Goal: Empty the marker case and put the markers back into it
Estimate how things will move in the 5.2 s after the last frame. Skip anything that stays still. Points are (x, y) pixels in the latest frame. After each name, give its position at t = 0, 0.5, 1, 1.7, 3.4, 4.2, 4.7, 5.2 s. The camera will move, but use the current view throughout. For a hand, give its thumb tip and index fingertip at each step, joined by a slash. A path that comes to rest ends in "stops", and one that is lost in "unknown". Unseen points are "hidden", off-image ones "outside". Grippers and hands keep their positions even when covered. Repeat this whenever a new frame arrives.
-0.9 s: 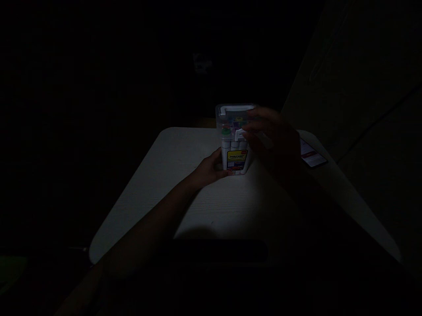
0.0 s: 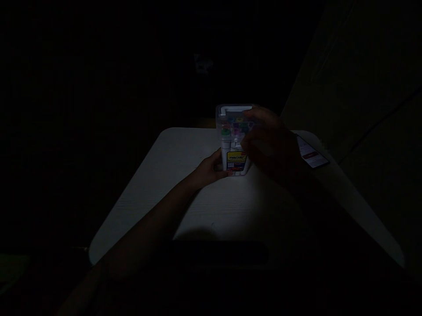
left hand: (235, 175)/(234, 150) (234, 175)/(233, 152) (234, 176)/(234, 152) (233, 177)/(233, 153) (234, 176)/(234, 154) (233, 177)/(233, 154) (234, 178)/(230, 154) (230, 171)/(227, 144)
right hand: (240, 146)/(241, 148) (245, 142)/(238, 137) (246, 136)/(235, 132) (256, 118)/(237, 111) (253, 110)/(243, 105) unknown

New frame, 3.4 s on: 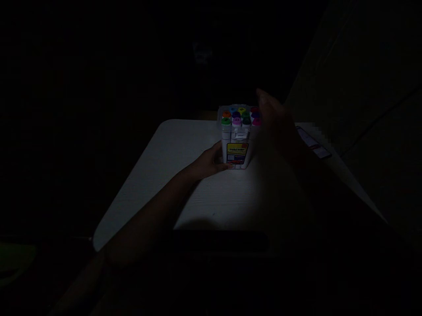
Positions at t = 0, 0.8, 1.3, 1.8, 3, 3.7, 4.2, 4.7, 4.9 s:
left hand: (234, 169)/(235, 146) (233, 169)/(233, 146) (234, 171)/(230, 146) (231, 163)/(227, 136) (222, 154)/(214, 133) (223, 154)/(216, 133) (222, 152)/(215, 132) (218, 143)/(214, 131) (217, 142)/(214, 131)

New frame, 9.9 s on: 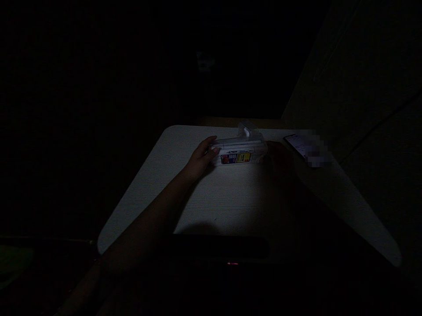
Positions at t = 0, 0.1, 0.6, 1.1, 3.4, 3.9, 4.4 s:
right hand: (267, 144)/(262, 144) (267, 144)/(262, 144) (267, 145)/(263, 147) (268, 147)/(265, 147) (267, 147)/(264, 148) (262, 146)/(253, 148) (266, 147)/(262, 147)

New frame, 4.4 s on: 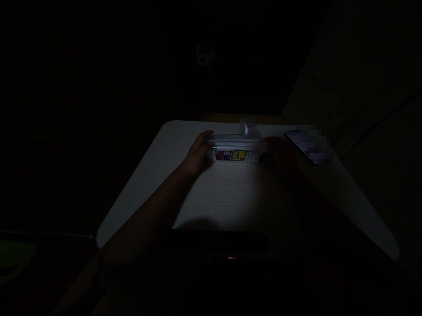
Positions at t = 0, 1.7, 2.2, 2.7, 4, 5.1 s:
clear plastic marker case: (233, 148) (227, 149) (217, 146) (218, 145) (224, 149) (225, 149)
pair of white markers, green and orange caps: (239, 146) (265, 145) (275, 145) hidden (277, 149) (277, 149)
left hand: (212, 144)/(213, 133) (202, 143)/(206, 134) (189, 136)/(194, 134) (192, 139)/(196, 134) (197, 140)/(201, 135) (198, 141)/(203, 134)
right hand: (266, 142)/(263, 142) (287, 133)/(280, 139) (304, 134)/(295, 139) unknown

